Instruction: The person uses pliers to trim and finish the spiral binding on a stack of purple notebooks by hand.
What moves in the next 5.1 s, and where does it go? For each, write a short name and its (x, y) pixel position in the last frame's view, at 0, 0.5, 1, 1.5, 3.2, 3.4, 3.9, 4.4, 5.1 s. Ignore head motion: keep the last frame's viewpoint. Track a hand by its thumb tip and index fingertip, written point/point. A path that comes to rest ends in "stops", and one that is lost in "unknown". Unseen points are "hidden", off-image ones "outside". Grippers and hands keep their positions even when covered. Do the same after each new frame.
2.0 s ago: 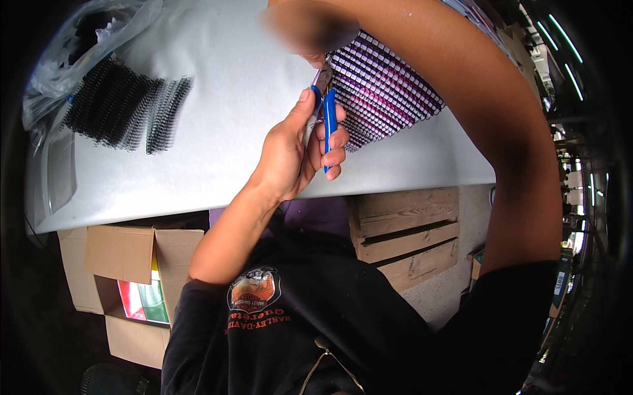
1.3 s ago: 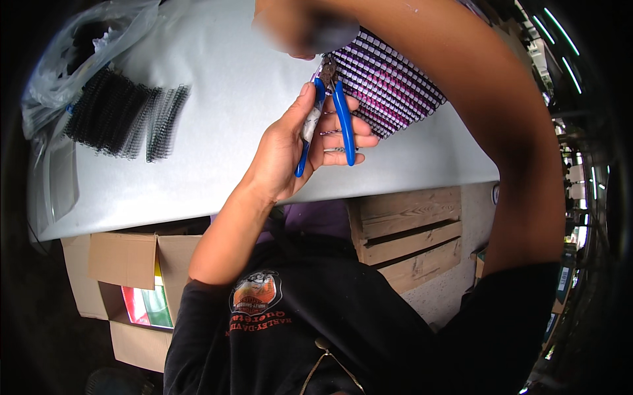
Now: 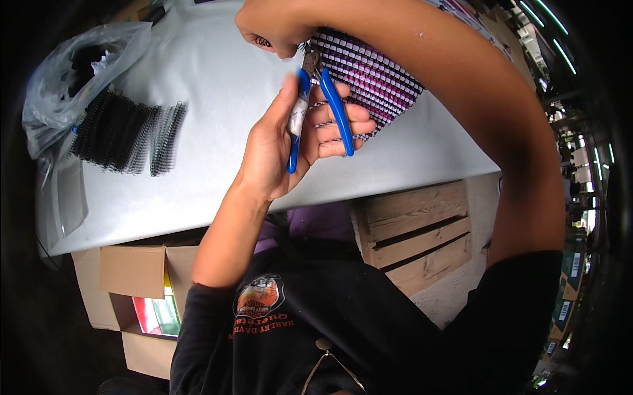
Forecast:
blue-handled cutting pliers: (314, 97) (325, 92) (326, 98) (324, 91) (225, 142) (225, 142) (225, 142) (242, 143) (322, 82)
bunch of black spiral offcuts: hidden (251, 37) (269, 40) (254, 42) (187, 144) (77, 92) hidden hidden hidden
left hand: (284, 75)/(347, 86) (281, 70)/(354, 82) (277, 72)/(347, 82) (277, 66)/(349, 80) (176, 127)/(184, 128) (83, 70)/(87, 76) (179, 160)/(171, 137) (235, 173)/(212, 148) (273, 68)/(350, 73)

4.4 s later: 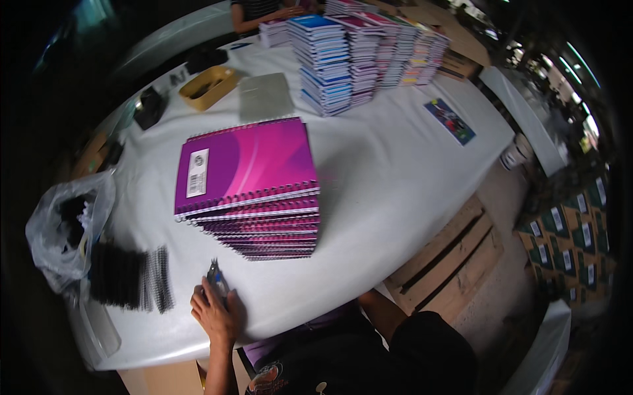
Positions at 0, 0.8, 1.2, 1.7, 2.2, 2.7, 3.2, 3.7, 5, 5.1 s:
blue-handled cutting pliers: (216, 281) (206, 285) (195, 276) (208, 283) (204, 259) (207, 282) (213, 280) (219, 287) (223, 270) (230, 283)
left hand: (228, 295)/(201, 280) (183, 260)/(241, 238) (180, 255)/(234, 242) (184, 262)/(247, 246) (212, 257)/(228, 248) (186, 263)/(239, 257) (198, 264)/(244, 248) (200, 269)/(248, 255) (221, 265)/(244, 253) (211, 264)/(254, 255)
right hand: (344, 279)/(351, 281) (219, 197)/(220, 175) (224, 192)/(231, 182) (236, 202)/(224, 181) (238, 207)/(224, 183) (243, 209)/(226, 184) (247, 224)/(221, 191) (249, 223)/(218, 183) (260, 227)/(210, 180) (259, 225)/(210, 181)

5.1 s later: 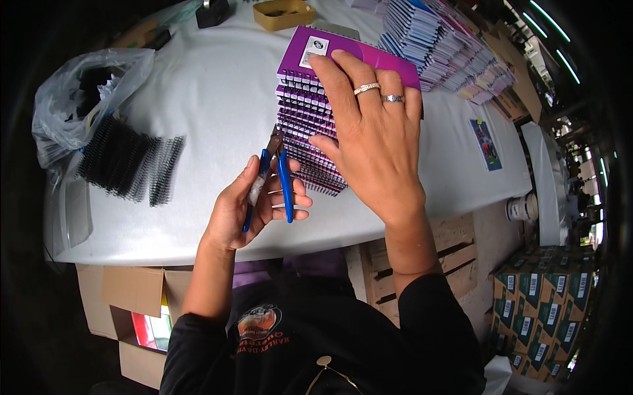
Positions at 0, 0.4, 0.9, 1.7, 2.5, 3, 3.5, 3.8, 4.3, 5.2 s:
blue-handled cutting pliers: (273, 173) (273, 169) (270, 180) (264, 185) (262, 182) (259, 184) (265, 183) (268, 183) (271, 184) (266, 191)
left hand: (250, 153)/(294, 163) (258, 158)/(289, 162) (248, 164)/(293, 173) (238, 170)/(288, 176) (242, 166)/(280, 173) (241, 170)/(278, 176) (247, 170)/(283, 174) (250, 171)/(285, 175) (252, 171)/(293, 173) (248, 174)/(283, 180)
right hand: (323, 130)/(317, 60) (324, 131)/(317, 58) (327, 112)/(315, 70) (322, 120)/(294, 61) (302, 121)/(275, 68) (309, 121)/(280, 70) (309, 126)/(274, 71) (312, 125)/(279, 72) (321, 134)/(284, 74) (303, 123)/(278, 72)

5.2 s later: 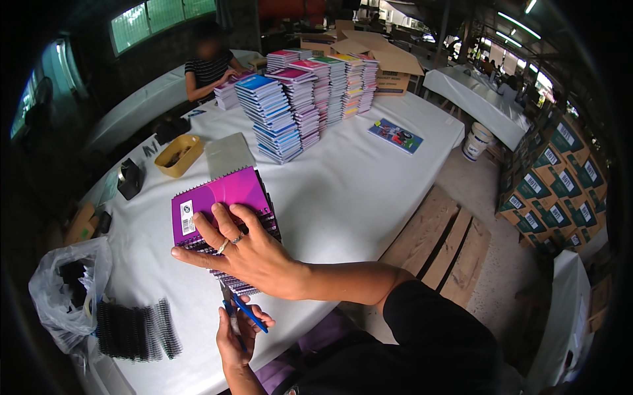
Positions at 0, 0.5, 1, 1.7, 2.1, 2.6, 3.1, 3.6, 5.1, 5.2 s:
blue-handled cutting pliers: (235, 310) (229, 305) (230, 305) (233, 306) (234, 306) (233, 305) (234, 304) (225, 302) (232, 288) (236, 302)
left hand: (215, 306)/(243, 297) (210, 304)/(237, 292) (209, 306)/(236, 292) (215, 303)/(243, 291) (217, 305)/(244, 296) (216, 305)/(243, 294) (217, 306)/(242, 294) (209, 302)/(234, 290) (228, 294)/(240, 287) (218, 298)/(249, 289)
right hand: (219, 258)/(178, 243) (219, 258)/(178, 244) (254, 271)/(260, 189) (261, 268)/(276, 201) (287, 306)/(303, 255) outside (345, 394)/outside outside (275, 265)/(283, 211) (277, 264)/(285, 212)

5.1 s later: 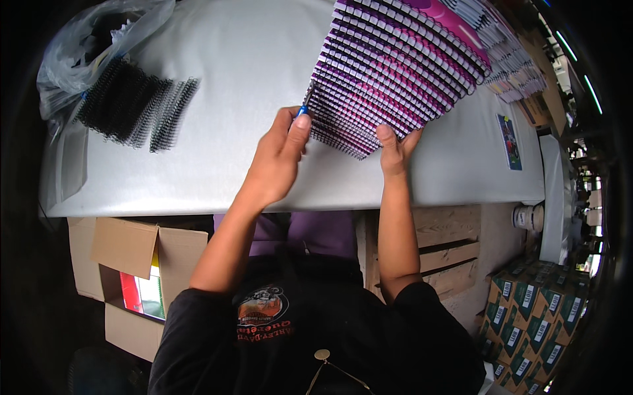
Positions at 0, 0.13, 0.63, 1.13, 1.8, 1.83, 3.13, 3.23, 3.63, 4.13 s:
blue-handled cutting pliers: (304, 111) (298, 128) (297, 129) (305, 127) (305, 134) (305, 133) (302, 134) (296, 142) (295, 144) (287, 147)
left hand: (299, 112)/(309, 118) (281, 108)/(327, 126) (275, 112)/(326, 124) (288, 116)/(324, 134) (279, 116)/(330, 128) (279, 116)/(329, 128) (290, 125)/(308, 135) (278, 122)/(320, 138) (278, 126)/(315, 141) (274, 126)/(309, 143)
right hand: (377, 127)/(418, 91) (378, 128)/(416, 93) (378, 136)/(403, 97) (380, 134)/(411, 95) (382, 135)/(404, 97) (382, 135)/(403, 98) (356, 135)/(412, 100) (352, 134)/(409, 99) (347, 137)/(398, 104) (344, 137)/(388, 103)

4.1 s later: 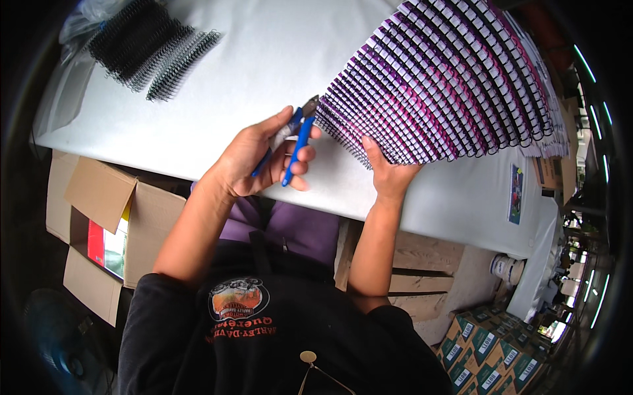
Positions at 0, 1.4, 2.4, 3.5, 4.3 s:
blue-handled cutting pliers: (296, 133) (299, 141) (292, 138) (300, 125) (264, 137)
left hand: (288, 106)/(321, 135) (289, 112)/(326, 142) (280, 110)/(318, 138) (304, 129)/(287, 142) (268, 114)/(274, 138)
right hand: (359, 140)/(416, 120) (365, 140)/(404, 118) (355, 143)/(435, 126) (349, 149)/(412, 124) (331, 133)/(407, 111)

